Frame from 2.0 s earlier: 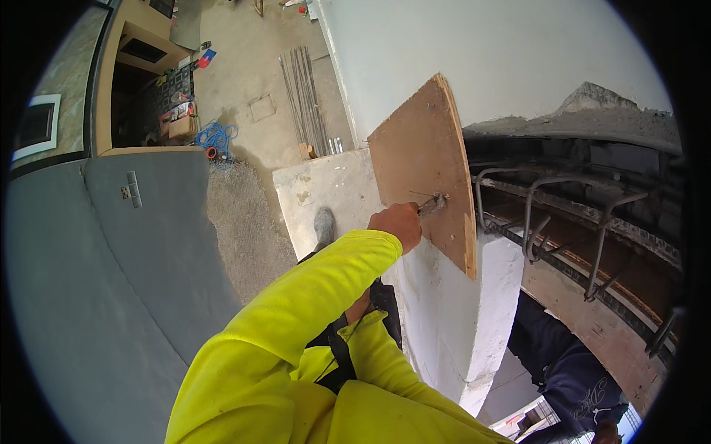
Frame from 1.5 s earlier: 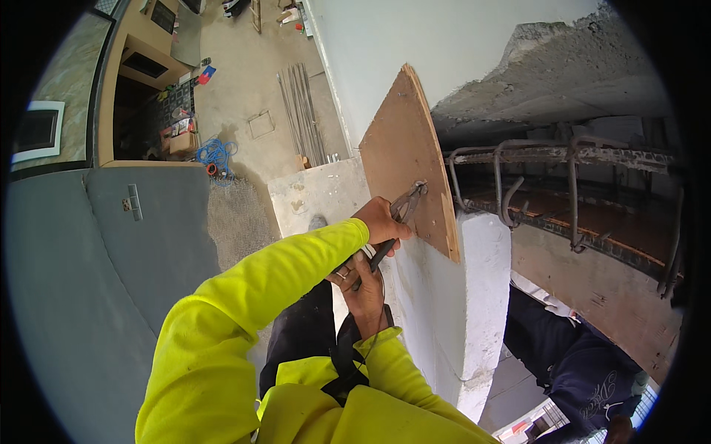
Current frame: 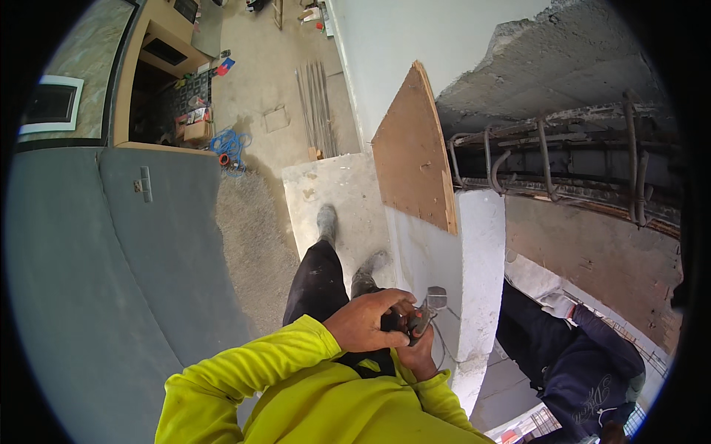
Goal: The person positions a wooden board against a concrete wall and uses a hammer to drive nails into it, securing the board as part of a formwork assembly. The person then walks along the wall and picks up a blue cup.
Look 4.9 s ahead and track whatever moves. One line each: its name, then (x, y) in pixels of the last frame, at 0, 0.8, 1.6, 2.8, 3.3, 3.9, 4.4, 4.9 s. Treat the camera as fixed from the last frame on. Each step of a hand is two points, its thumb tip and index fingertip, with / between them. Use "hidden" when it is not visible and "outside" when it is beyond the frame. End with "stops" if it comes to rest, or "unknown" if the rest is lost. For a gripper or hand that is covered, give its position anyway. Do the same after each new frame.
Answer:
metal pincers: (423, 316) (596, 321) (484, 292) stops
left hand: (400, 336)/(404, 304) (430, 360)/(432, 350) (443, 186)/(431, 182) (438, 150)/(414, 148) (434, 148)/(417, 152) (391, 82)/(389, 80) (379, 83)/(371, 81) (461, 211)/(415, 181)
right hand: (392, 330)/(403, 319) (565, 359)/(566, 358) (492, 348)/(508, 337) (468, 337)/(497, 323) (469, 337)/(494, 325) (473, 337)/(484, 328) (492, 386)/(496, 381) (474, 355)/(476, 352)

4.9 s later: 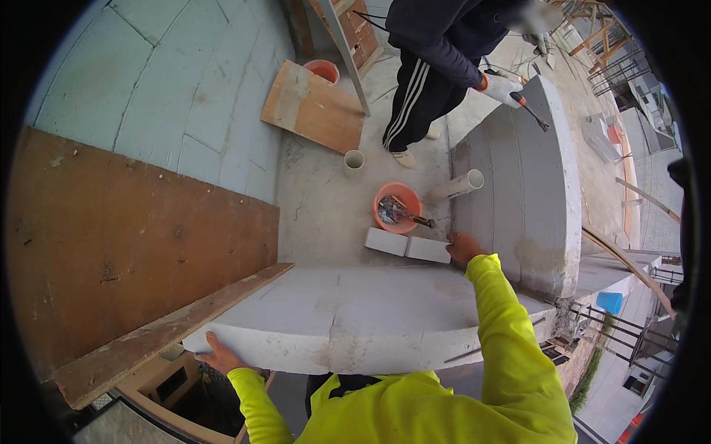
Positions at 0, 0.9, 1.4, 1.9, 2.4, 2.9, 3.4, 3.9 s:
claw hammer with black and yellow grip: (414, 219) (415, 220) (401, 220) (380, 231) (219, 369) (143, 333) (143, 323) (139, 325)
left hand: (203, 336)/(198, 348) (189, 368)/(196, 363) (197, 363)/(196, 361) (223, 327)/(203, 353) (242, 331)/(224, 342) (401, 420)/(405, 422) (439, 363)/(440, 370) (444, 365)/(445, 372)
right hand: (449, 247)/(449, 237) (432, 231)/(439, 224) (417, 227)/(420, 233) (420, 264)/(412, 252) (246, 387)/(213, 390) (143, 356)/(138, 361) (135, 351)/(130, 351) (137, 359)/(128, 356)

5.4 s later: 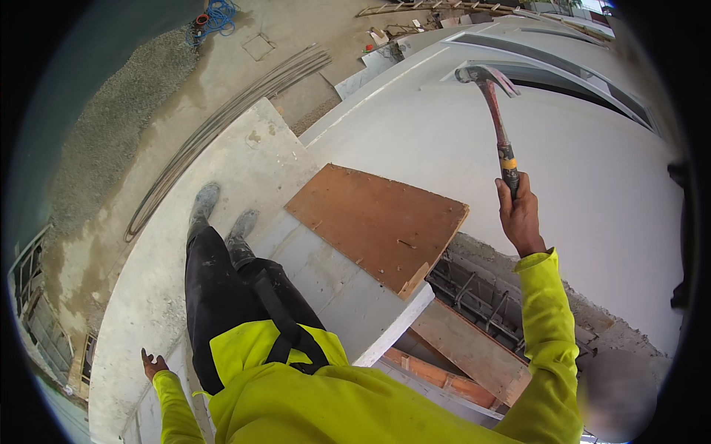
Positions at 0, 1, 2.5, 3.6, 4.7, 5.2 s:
claw hammer with black and yellow grip: (502, 139) (474, 210) (499, 121) (485, 198) (507, 120) (497, 144)
left hand: (157, 361)/(139, 350) (163, 377)/(146, 369) (152, 373)/(133, 363) (149, 385)/(130, 377) (141, 365)/(122, 355) (146, 374)/(126, 366)
right hand: (500, 198)/(511, 200) (494, 230)/(505, 223) (496, 189)/(506, 190) (504, 219)/(516, 216) (506, 184)/(514, 186) (484, 200)/(495, 202)

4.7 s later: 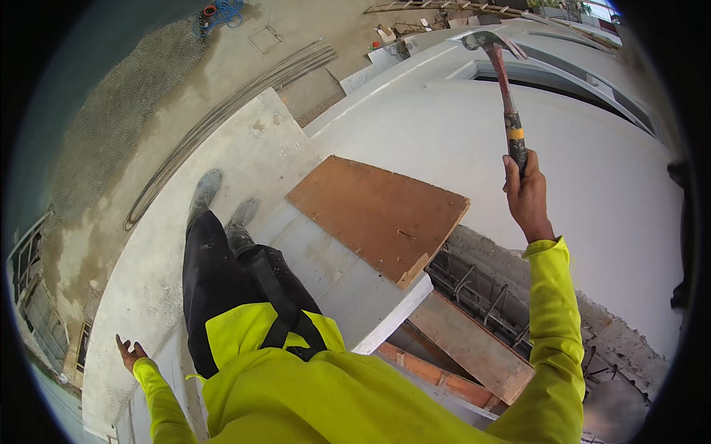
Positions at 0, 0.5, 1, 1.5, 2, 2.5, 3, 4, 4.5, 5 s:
claw hammer with black and yellow grip: (510, 113) (500, 137) (475, 196) (474, 211) (479, 183) (474, 156) (430, 213) (337, 358) (341, 358) (343, 361)
left hand: (136, 350)/(117, 339) (140, 360)/(121, 351) (142, 361)/(123, 351) (136, 364)/(116, 360) (140, 356)/(121, 349) (134, 349)/(118, 341) (123, 255)/(108, 239) (429, 226)/(415, 215) (289, 199)/(280, 180) (187, 139)/(183, 130)
right hand: (507, 177)/(516, 179) (485, 192)/(496, 194) (492, 228)/(502, 228) (491, 223)/(502, 223) (496, 209)/(510, 211) (488, 207)/(500, 209) (419, 272)/(430, 258) (321, 369)/(324, 374) (326, 368)/(325, 371) (328, 371)/(328, 373)

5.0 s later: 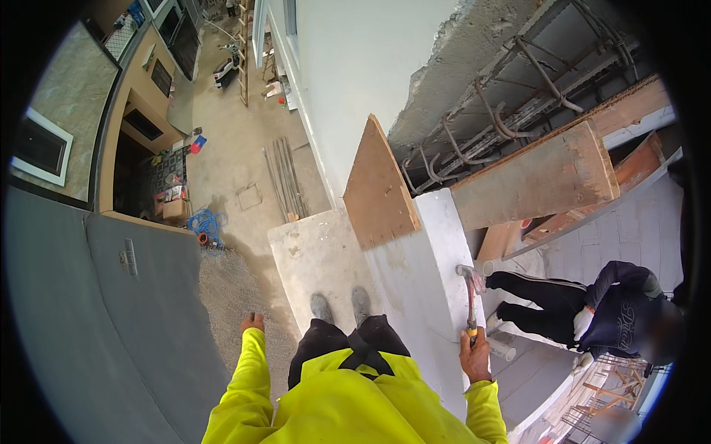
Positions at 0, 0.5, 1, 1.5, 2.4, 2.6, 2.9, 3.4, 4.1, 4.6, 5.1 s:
claw hammer with black and yellow grip: (471, 314) (349, 207) (334, 157) (320, 147) (346, 150) (333, 162) (347, 172) (333, 168) (371, 288) (433, 346) (501, 394)
left hand: (259, 317)/(255, 315) (289, 376)/(284, 374) (387, 442)/(385, 442) (395, 440)/(389, 442) outside (398, 443)/(387, 443) outside outside (338, 420)/(333, 419) (288, 291)/(287, 279) (460, 288)/(472, 272)
right hand: (465, 334)/(470, 335) (373, 220)/(380, 207) (346, 155)/(351, 145) (338, 149)/(341, 138) (356, 148)/(355, 137) (347, 167)/(348, 156) (350, 171)/(350, 162) (343, 166)/(342, 157) (385, 296)/(391, 288) (428, 371)/(437, 366) (485, 407)/(485, 409)

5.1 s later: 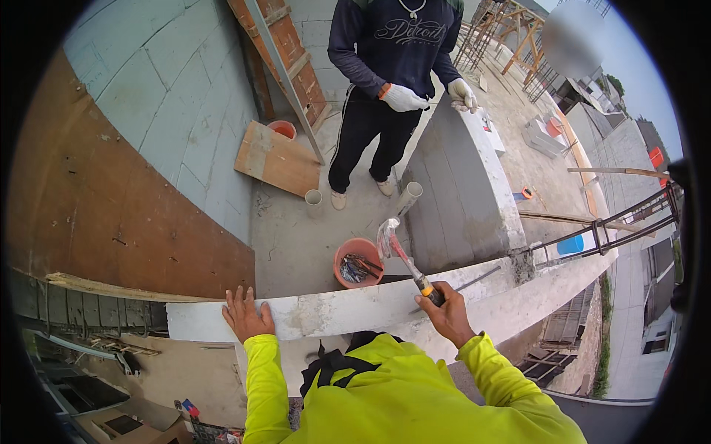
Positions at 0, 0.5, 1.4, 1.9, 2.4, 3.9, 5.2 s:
claw hammer with black and yellow grip: (413, 270) (511, 199) (507, 205) stops
thin metal rod: (469, 284) (469, 284) (451, 292) (454, 276) (445, 263) hidden (509, 237)
left hand: (260, 306)/(245, 289) (257, 309)/(246, 295) (269, 304)/(255, 293) (276, 296)/(260, 286) (280, 292)/(264, 283) (243, 310)/(238, 300) (358, 277)/(350, 261)
right hand: (420, 298)/(429, 291) (509, 216)/(514, 218) (482, 284)/(473, 278) (480, 273)/(477, 268) (475, 270)/(473, 263) (499, 226)/(500, 218) (471, 341)/(479, 332)

